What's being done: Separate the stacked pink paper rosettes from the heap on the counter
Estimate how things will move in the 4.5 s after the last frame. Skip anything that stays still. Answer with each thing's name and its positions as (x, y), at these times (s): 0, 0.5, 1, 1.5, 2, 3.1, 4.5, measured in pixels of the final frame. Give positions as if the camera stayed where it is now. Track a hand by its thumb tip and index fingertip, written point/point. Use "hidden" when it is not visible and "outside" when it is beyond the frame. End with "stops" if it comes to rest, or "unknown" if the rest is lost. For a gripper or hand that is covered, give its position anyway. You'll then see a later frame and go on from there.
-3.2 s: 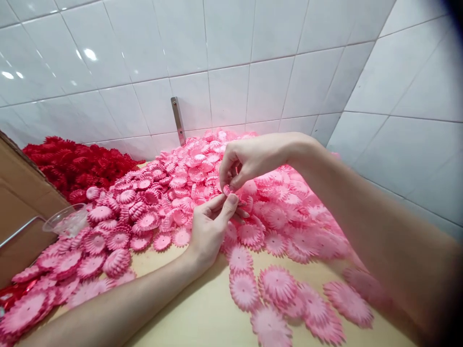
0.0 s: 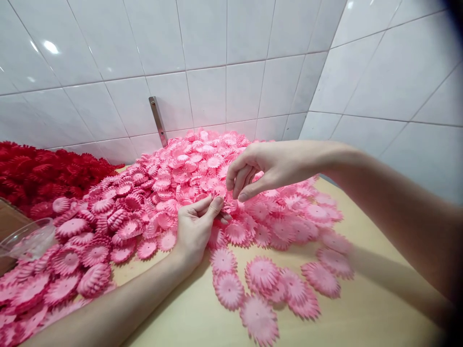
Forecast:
small pink paper rosette stack: (227, 200) (221, 195) (227, 197) (227, 197) (228, 195) (219, 187) (149, 165)
left hand: (226, 199)/(229, 209) (223, 196)/(222, 192) (234, 207)/(225, 191) (235, 206)/(226, 189) (234, 203)/(230, 197) (272, 259)/(274, 255) (268, 278)/(267, 276)
right hand: (242, 202)/(233, 198) (230, 203)/(226, 189) (238, 208)/(226, 193) (239, 211)/(227, 195) (242, 198)/(236, 185) (229, 185)/(225, 183) (149, 166)/(146, 168)

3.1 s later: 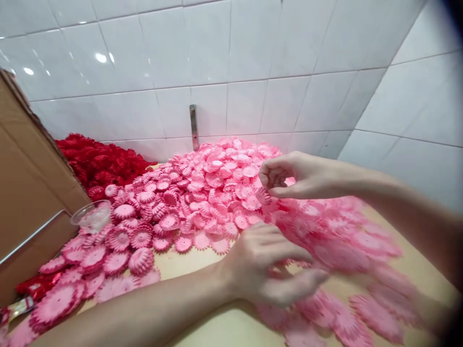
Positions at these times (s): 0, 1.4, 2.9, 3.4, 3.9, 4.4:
small pink paper rosette stack: (263, 195) (188, 164) hidden hidden hidden hidden
small pink paper rosette stack: hidden hidden (171, 190) (236, 187) (263, 201) (282, 223)
left hand: (329, 275)/(327, 273) (313, 294)/(308, 293) (318, 297)/(303, 294) (288, 232)/(278, 239) (272, 211)/(261, 211) (281, 222)/(279, 224)
right hand: (274, 194)/(271, 192) (188, 165)/(185, 166) (174, 186)/(172, 187) (238, 186)/(236, 183) (272, 198)/(266, 200) (291, 214)/(286, 222)

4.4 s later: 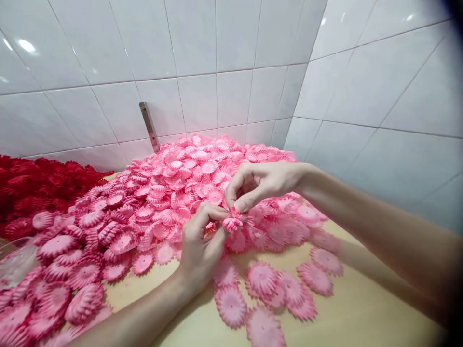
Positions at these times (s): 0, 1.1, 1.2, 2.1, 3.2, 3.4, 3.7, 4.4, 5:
small pink paper rosette stack: (233, 222) (217, 201) (217, 201) (217, 199) (215, 201) (216, 200) (217, 201) (212, 196) (218, 197)
left hand: (234, 220)/(232, 222) (226, 209)/(224, 221) (225, 208)/(224, 221) (223, 204)/(224, 215) (222, 206)/(224, 218) (220, 205)/(224, 215) (221, 205)/(227, 209) (214, 207)/(219, 215) (216, 207)/(223, 213)
right hand: (236, 213)/(235, 221) (239, 195)/(233, 196) (238, 198)/(232, 200) (230, 209)/(228, 211) (225, 211)/(239, 207) (226, 205)/(235, 205) (232, 202)/(237, 204) (221, 191)/(239, 191) (234, 192)/(261, 173)

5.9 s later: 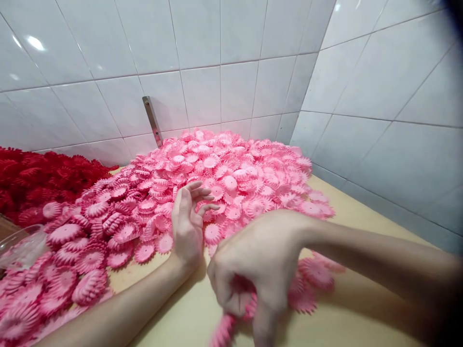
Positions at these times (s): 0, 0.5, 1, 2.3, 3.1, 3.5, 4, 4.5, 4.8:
dark-edged pink paper rosette: (224, 330) (210, 295) stops
pale pink paper rosette: (262, 321) (252, 276) stops
small pink paper rosette stack: hidden (228, 197) (211, 193) (210, 197) (211, 197) (212, 193) stops
left hand: (184, 189)/(201, 185) (220, 204)/(215, 194) (223, 200)/(211, 190) (217, 196)/(215, 193) (214, 198)/(218, 200) (208, 190)/(216, 195) (216, 195)/(209, 183) (217, 196)/(213, 184) (213, 193)/(208, 185)
right hand: outside/(267, 300) (232, 212)/(246, 197) (208, 199)/(227, 199) (218, 204)/(212, 196) (216, 207)/(210, 201) (219, 190)/(218, 195) (218, 196)/(220, 200) (221, 195)/(224, 200) (222, 189)/(228, 194)

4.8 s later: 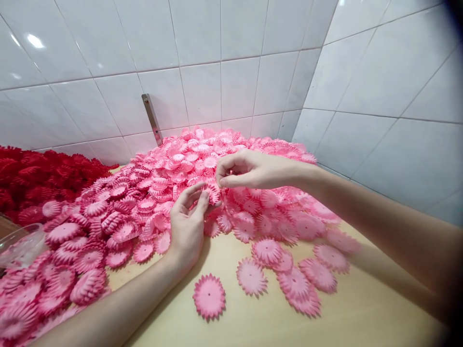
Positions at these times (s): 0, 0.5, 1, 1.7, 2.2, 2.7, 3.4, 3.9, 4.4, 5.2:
small pink paper rosette stack: (213, 192) (216, 193) (218, 198) (221, 195) (224, 197) (224, 194) (236, 150) (228, 175) (232, 191) (237, 213)
left hand: (212, 192)/(208, 184) (214, 193)/(213, 188) (215, 193)/(214, 195) (228, 203)/(224, 203) (228, 202)/(227, 204) (229, 203)/(229, 206) (212, 198)/(207, 203) (214, 192)/(203, 191) (221, 199)/(212, 189) (235, 208)/(236, 217)
right hand: (222, 188)/(228, 193) (225, 197)/(218, 198) (227, 207)/(220, 197) (230, 203)/(224, 192) (233, 202)/(227, 193) (230, 196)/(228, 191) (239, 149)/(244, 143) (231, 171)/(231, 167) (240, 193)/(243, 188) (239, 213)/(241, 207)

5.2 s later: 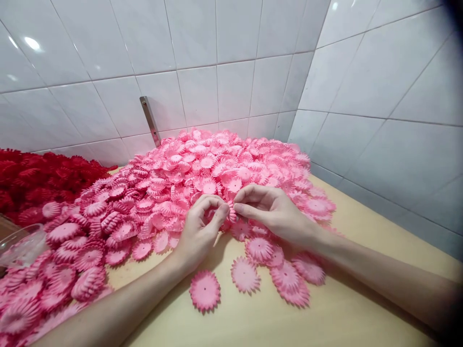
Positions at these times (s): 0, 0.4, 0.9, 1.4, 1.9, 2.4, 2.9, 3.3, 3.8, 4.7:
small pink paper rosette stack: (231, 211) (231, 213) (233, 212) (234, 211) (234, 211) (233, 208) (234, 207) (235, 210) (235, 213) (240, 196)
left hand: (230, 206)/(231, 215) (232, 208)/(232, 222) (233, 207)/(233, 222) (233, 208)/(233, 219) (234, 208)/(234, 218) (235, 208)/(234, 219) (237, 211)/(234, 215) (230, 210)/(233, 213) (235, 211)/(234, 221) (207, 198)/(209, 204)
right hand: (233, 211)/(235, 205) (234, 218)/(235, 206) (236, 214)/(236, 205) (236, 208)/(236, 203) (237, 210)/(237, 202) (237, 213)/(238, 202) (238, 210)/(237, 202) (239, 208)/(236, 201) (237, 212)/(235, 205) (246, 195)/(249, 189)

